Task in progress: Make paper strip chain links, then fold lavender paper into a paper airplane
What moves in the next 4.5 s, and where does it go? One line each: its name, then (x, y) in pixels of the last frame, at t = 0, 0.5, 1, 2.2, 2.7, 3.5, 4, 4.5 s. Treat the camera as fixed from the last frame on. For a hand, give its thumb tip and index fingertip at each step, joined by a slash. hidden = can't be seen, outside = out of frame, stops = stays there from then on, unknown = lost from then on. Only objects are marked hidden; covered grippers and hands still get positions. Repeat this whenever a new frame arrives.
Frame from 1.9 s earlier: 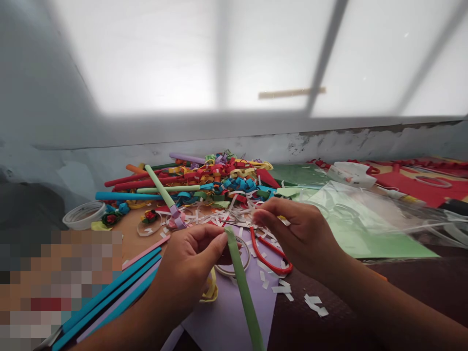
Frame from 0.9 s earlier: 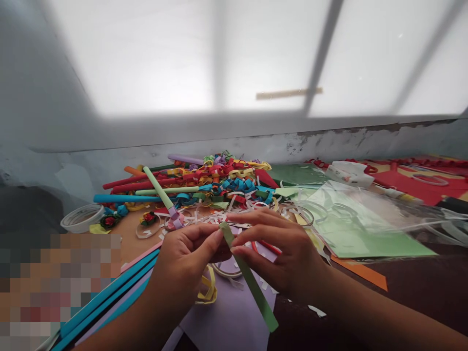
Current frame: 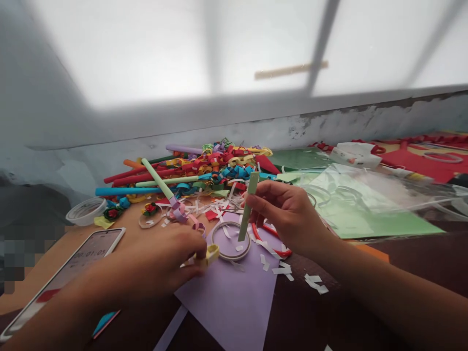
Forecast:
light green paper strip: (249, 206) (252, 200) (257, 223) (222, 236) (220, 241) (220, 239) (216, 234) (212, 226)
yellow paper chain: (207, 254) (223, 209) (215, 212) (215, 246) (212, 244) (209, 247) (217, 272) (223, 249)
left hand: (200, 264)/(194, 273) (218, 224)/(219, 223) (212, 204)/(213, 207) (221, 211)/(217, 220) (219, 215)/(206, 232) (218, 215)/(208, 229) (222, 214)/(213, 208) (220, 213)/(208, 208)
right hand: (241, 201)/(247, 202) (254, 198)/(253, 202) (254, 228)/(255, 227) (234, 250)/(226, 250) (231, 243)/(229, 251) (226, 249)/(216, 248) (227, 279)/(219, 263) (232, 260)/(236, 267)

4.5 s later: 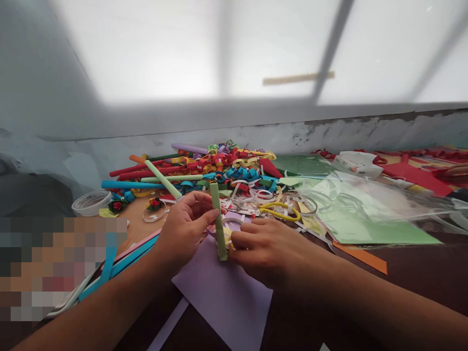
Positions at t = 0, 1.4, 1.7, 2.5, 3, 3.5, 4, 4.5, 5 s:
light green paper strip: (218, 221) (229, 233) (225, 216) (243, 236) (245, 239) (241, 238) (241, 238) (242, 243) (239, 243)
yellow paper chain: (228, 243) (220, 228) (226, 242) (239, 246) (235, 246) (238, 246) (238, 245) (240, 247) (234, 245)
left hand: (227, 209)/(214, 204) (228, 210)/(220, 201) (240, 223)/(227, 220) (243, 235)/(235, 252) (243, 234)/(234, 250) (241, 237)/(232, 251) (237, 233)/(232, 249) (244, 241)/(232, 255) (239, 246)/(227, 259)
right hand: (235, 256)/(239, 263) (237, 236)/(221, 232) (227, 231)/(226, 234) (249, 233)/(255, 240) (252, 232)/(250, 247) (243, 238)/(253, 248) (246, 237)/(254, 248) (244, 242)/(247, 254) (240, 242)/(237, 256)

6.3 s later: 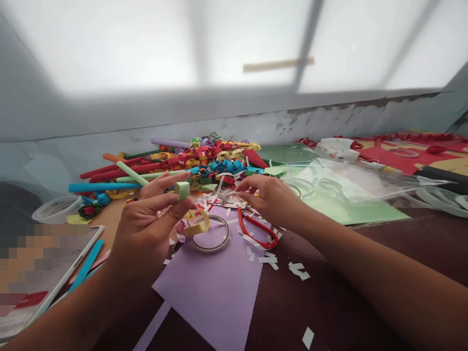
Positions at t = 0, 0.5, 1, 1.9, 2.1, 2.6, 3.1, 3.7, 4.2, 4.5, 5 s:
light green paper strip: (182, 190) (174, 184) (191, 199) (209, 213) (209, 209) (204, 199) (196, 194) (205, 203) (200, 202) (199, 198) (217, 212)
yellow paper chain: (196, 222) (179, 226) (186, 224) hidden hidden (198, 233) (194, 235) (197, 219) (193, 226) (197, 231) (201, 245)
thin roll of white tape: (209, 233) (207, 237) (216, 216) (209, 198) (230, 191) (241, 202) (231, 214) (224, 230) (234, 257) (240, 238) (226, 244)
left hand: (194, 196)/(195, 210) (175, 188)/(182, 208) (211, 217)/(205, 215) (215, 222)/(224, 222) (212, 221)/(223, 222) (206, 211)/(208, 218) (202, 204)/(197, 208) (205, 217)/(208, 208) (206, 216)/(208, 220) (208, 213)/(207, 214) (218, 227)/(215, 224)
right hand: (240, 192)/(239, 193) (227, 247)/(224, 250) (225, 213)/(211, 212) (216, 200)/(214, 201) (228, 188)/(224, 181) (229, 194)/(225, 185) (217, 215)/(218, 206) (216, 209)/(218, 202) (209, 222)/(213, 221) (216, 210)/(219, 214) (208, 229)/(219, 223)

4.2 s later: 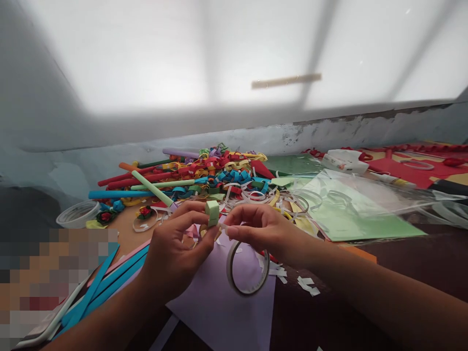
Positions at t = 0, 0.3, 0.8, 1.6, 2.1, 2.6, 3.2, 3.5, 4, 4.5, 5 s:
light green paper strip: (212, 212) (212, 208) (228, 221) (226, 222) (220, 216) (225, 215) (224, 217) (224, 216) (224, 214) (223, 214) (214, 211)
yellow paper chain: (205, 234) (210, 239) (213, 253) (216, 247) (205, 254) (220, 239) (219, 239) (211, 251) (211, 249) (212, 252) (209, 250)
thin roll of white tape: (248, 266) (251, 248) (244, 252) (243, 256) (241, 250) (244, 250) (241, 248) (242, 251) (241, 251) (243, 243) (245, 242)
left hand: (218, 225)/(220, 229) (220, 222)/(219, 224) (229, 237)/(226, 233) (228, 226)/(223, 241) (223, 220)/(223, 231) (219, 225)/(230, 215) (221, 225)/(229, 216) (227, 224)/(225, 226) (224, 219)/(222, 222) (224, 220)/(226, 231) (218, 218)/(217, 229)
right hand: (222, 231)/(224, 231) (227, 220)/(230, 224) (221, 238)/(230, 233) (220, 238)/(231, 235) (223, 233)/(221, 228) (219, 225)/(225, 225) (219, 225)/(227, 232) (218, 230)/(224, 237) (218, 230)/(220, 232) (222, 232)/(228, 226) (226, 229)/(224, 220)

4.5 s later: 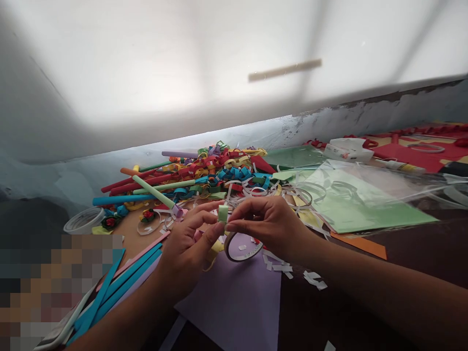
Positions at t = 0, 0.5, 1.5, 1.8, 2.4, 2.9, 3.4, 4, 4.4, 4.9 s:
light green paper strip: (223, 214) (213, 211) (214, 217) (213, 217) (204, 203) (198, 206) (223, 221) (227, 231) (226, 229) (223, 236)
yellow paper chain: (214, 253) (210, 250) (215, 247) (215, 248) (211, 240) (209, 233) (214, 241) (221, 253) (219, 251) (209, 248)
thin roll of white tape: (244, 241) (246, 240) (241, 235) (242, 231) (242, 223) (233, 214) (241, 241) stops
left hand: (224, 220)/(227, 230) (218, 218)/(218, 229) (234, 229)/(230, 235) (229, 228)/(222, 240) (214, 209)/(220, 208) (208, 215)/(213, 200) (227, 231)/(228, 247) (222, 229)/(230, 243) (223, 228)/(231, 243) (236, 237)/(234, 243)
right hand: (222, 232)/(229, 226) (226, 228)/(224, 220) (221, 227)/(230, 230) (229, 230)/(226, 236) (252, 216)/(224, 202) (238, 212)/(229, 212) (234, 230)/(224, 234) (232, 236)/(228, 242) (226, 237)/(225, 237) (226, 226)/(228, 224)

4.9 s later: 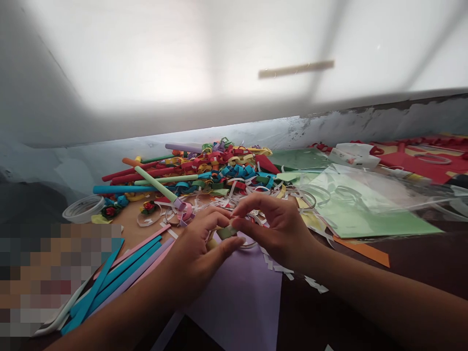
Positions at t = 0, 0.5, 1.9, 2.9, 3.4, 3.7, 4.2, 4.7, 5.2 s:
light green paper strip: (227, 232) (236, 230) (257, 184) (218, 249) (205, 271) stops
yellow paper chain: (212, 243) (210, 235) (218, 188) (213, 231) (218, 245) stops
thin roll of white tape: (246, 240) (246, 240) (246, 240) (247, 235) (248, 233) (245, 230) (246, 209) (249, 206) (247, 211)
light green rolled paper stick: (156, 183) (156, 183) (104, 165) (136, 184) stops
blue paper strip: (103, 275) (103, 275) (103, 275) (103, 275) (103, 275) (145, 271) (192, 267) (257, 254) (258, 267)
left hand: (241, 233)/(238, 239) (233, 226)/(238, 243) (128, 186)/(129, 174) unknown
right hand: (231, 221)/(233, 220) (230, 241)/(233, 231) (256, 178)/(258, 200) (221, 258)/(215, 254) (240, 225)/(234, 222) (247, 254)/(237, 241) (248, 215)/(230, 203) (244, 200)/(233, 185) (243, 203)/(244, 206)

